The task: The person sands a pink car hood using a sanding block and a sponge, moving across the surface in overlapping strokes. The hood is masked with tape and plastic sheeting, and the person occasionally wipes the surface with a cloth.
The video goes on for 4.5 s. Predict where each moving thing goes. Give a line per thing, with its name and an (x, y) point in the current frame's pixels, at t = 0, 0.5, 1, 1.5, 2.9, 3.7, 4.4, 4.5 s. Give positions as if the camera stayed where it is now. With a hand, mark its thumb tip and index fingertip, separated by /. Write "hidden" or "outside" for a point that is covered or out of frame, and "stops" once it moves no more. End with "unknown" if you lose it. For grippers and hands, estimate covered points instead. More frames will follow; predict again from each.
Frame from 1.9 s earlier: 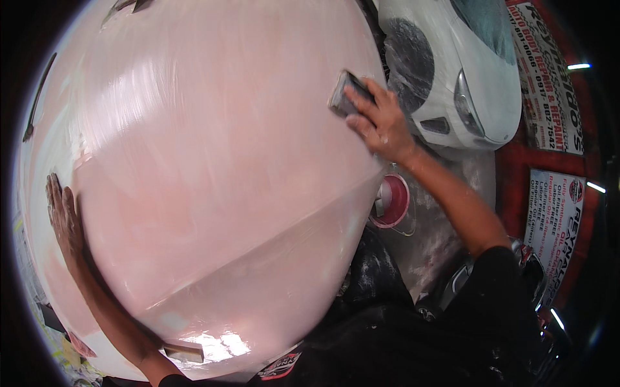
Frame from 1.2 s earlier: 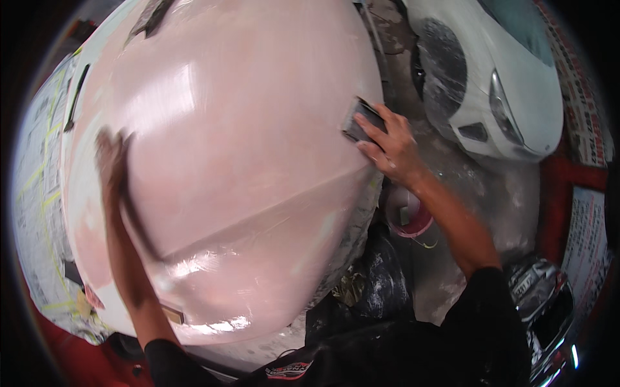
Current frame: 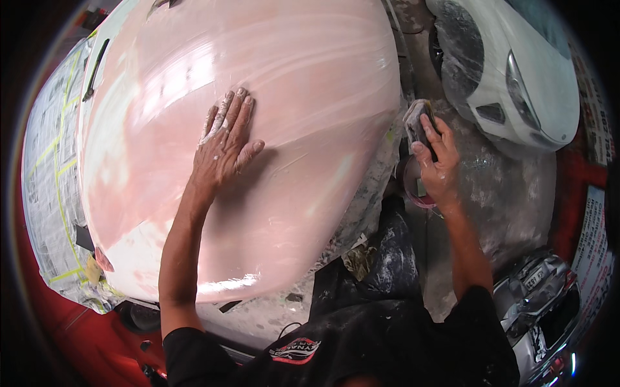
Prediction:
dark sanding block wrapped in sandpaper: (419, 126) (445, 153) (421, 129) (367, 114) outside (272, 70) (307, 36) (313, 106)
left hand: (266, 139)/(251, 93) (404, 90)/(392, 52) (319, 137)/(312, 86) (238, 178)/(214, 131) (248, 179)/(226, 131) (302, 78)/(292, 49) (327, 52)/(333, 30) (337, 110)/(352, 82)
right hand: (414, 146)/(422, 119) (440, 168)/(448, 147) (414, 147)/(423, 122) (369, 135)/(362, 107) (281, 5)/outside (372, 89)/(389, 77) (367, 99)/(387, 89) (372, 102)/(392, 93)

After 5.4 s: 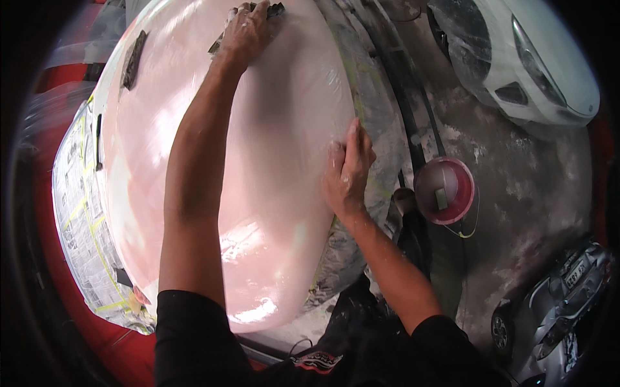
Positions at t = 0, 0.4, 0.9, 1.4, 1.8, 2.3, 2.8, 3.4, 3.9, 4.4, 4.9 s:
dark sanding block wrapped in sandpaper: (247, 27) (269, 70) (286, 88) (280, 134) (200, 228) (206, 234) (213, 232) (182, 248) (188, 244) (195, 208) (246, 153)
left hand: (277, 28)/(279, 14) (292, 77)/(298, 51) (318, 102)/(325, 77) (305, 156)/(310, 128) (224, 235)/(223, 217) (228, 246)/(230, 231) (239, 242)/(235, 221) (204, 254)/(201, 235) (208, 249)/(209, 235) (212, 223)/(212, 202) (259, 172)/(266, 149)
right hand: (332, 146)/(358, 122) (339, 144)/(364, 120) (347, 142)/(369, 119) (366, 136)/(381, 116) (379, 124)/(390, 108) (369, 126)/(384, 111) (395, 118)/(406, 104) (400, 106)/(407, 97) (404, 106)/(403, 101) (388, 117)/(399, 106) (381, 119)/(396, 110)

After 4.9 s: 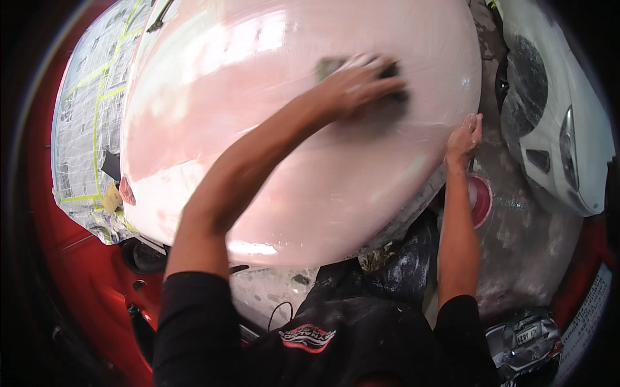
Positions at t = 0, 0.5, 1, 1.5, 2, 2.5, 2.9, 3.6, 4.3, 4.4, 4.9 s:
dark sanding block wrapped in sandpaper: (363, 79) (321, 27) (287, 21) (253, 25) (241, 9) (348, 42) (342, 44) (387, 43) (149, 149) (176, 141) (139, 155)
left hand: (374, 101)/(399, 85) (353, 39)/(359, 22) (315, 23)/(309, 11) (285, 21)/(275, 11) outside (290, 52)/(260, 37) (171, 106)/(148, 124) (146, 171)/(137, 172) (128, 169)/(124, 173) stops
right hand: (470, 115)/(476, 115) (468, 119)/(474, 116) (466, 121)/(473, 118) (468, 124)/(473, 120) (471, 121)/(474, 117) (393, 51)/(416, 32) (311, 39)/(354, 8) (388, 63)/(373, 34) (166, 142)/(151, 144) (192, 138)/(172, 140) (153, 147)/(141, 152)

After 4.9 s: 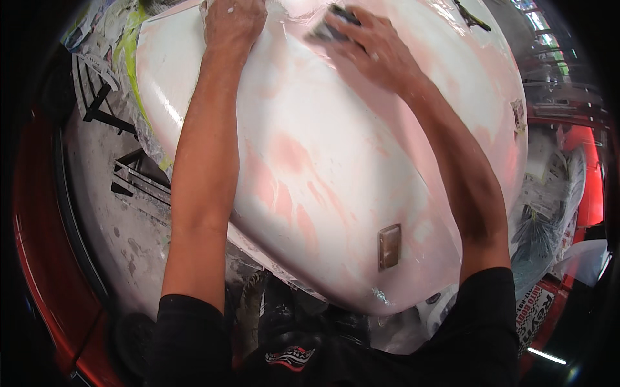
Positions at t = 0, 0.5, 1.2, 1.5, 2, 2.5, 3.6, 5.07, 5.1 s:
dark sanding block wrapped in sandpaper: (332, 28) (307, 15) (368, 59) (335, 12) (324, 9) (401, 100) (441, 63) (496, 121) (489, 127)
right hand: (347, 52)/(330, 27) (320, 41)/(306, 15) (380, 82)/(368, 53) (350, 38)/(336, 10) (324, 21)/(317, 2) (392, 119)/(391, 93) (433, 83)/(437, 64) (487, 130)/(494, 122) (481, 138)/(489, 127)

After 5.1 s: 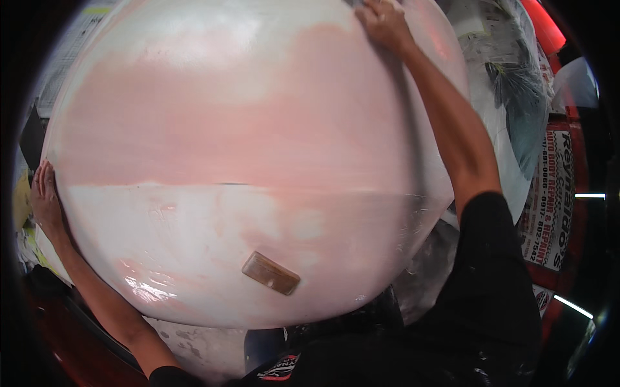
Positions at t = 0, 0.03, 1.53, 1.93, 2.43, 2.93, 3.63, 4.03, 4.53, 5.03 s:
dark sanding block wrapped in sandpaper: (358, 4) (355, 17) (409, 68) (443, 132) (447, 165) (309, 118) (241, 128) (368, 158) (394, 158) (334, 132)
small pink cloth: (45, 169) (46, 171) (116, 99) (411, 141) (404, 150) (104, 146) (114, 157) (112, 151) (111, 143) (110, 149)
left hand: (48, 170)/(46, 163) (48, 172)/(46, 164) (131, 105)/(131, 86) (409, 159)/(419, 131) (400, 169)/(407, 153) (108, 145)/(107, 134) (113, 146)/(113, 136) stops
right hand: (359, 22)/(361, 7) (357, 37)/(358, 17) (405, 60)/(403, 49) (443, 139)/(446, 120) (446, 176)/(447, 158) (324, 136)/(303, 121) (268, 141)/(235, 136) (365, 172)/(349, 160) (384, 174)/(371, 160) (349, 149)/(328, 138)

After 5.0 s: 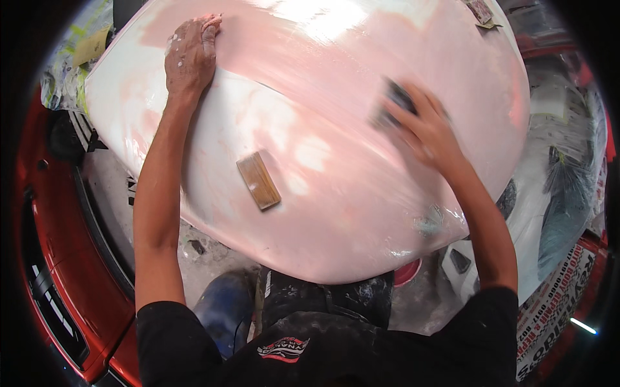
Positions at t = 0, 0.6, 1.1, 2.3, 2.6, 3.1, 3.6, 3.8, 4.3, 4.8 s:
dark sanding block wrapped in sandpaper: (394, 104) (418, 133) (394, 91) (464, 160) (478, 154) (477, 170) (471, 184) (512, 158) (511, 160) (503, 191)
small pink cloth: (208, 24) (212, 23) (211, 22) (199, 18) (202, 19) (197, 21) (193, 18) (201, 18) (230, 9) (474, 172)
left hand: (216, 23)/(217, 17) (216, 25)/(218, 17) (217, 22)/(219, 14) (202, 23)/(205, 15) (205, 22)/(208, 13) (199, 24)/(201, 14) (195, 25)/(197, 14) (203, 21)/(204, 11) (234, 17)/(240, 5) (481, 194)/(491, 176)
right hand: (400, 126)/(387, 104) (414, 147)/(403, 125) (399, 108)/(386, 86) (456, 163)/(463, 144) (474, 162)/(482, 148) (475, 174)/(484, 159) (470, 187)/(480, 172) (500, 163)/(509, 152) (508, 161)/(513, 152) (501, 191)/(509, 185)

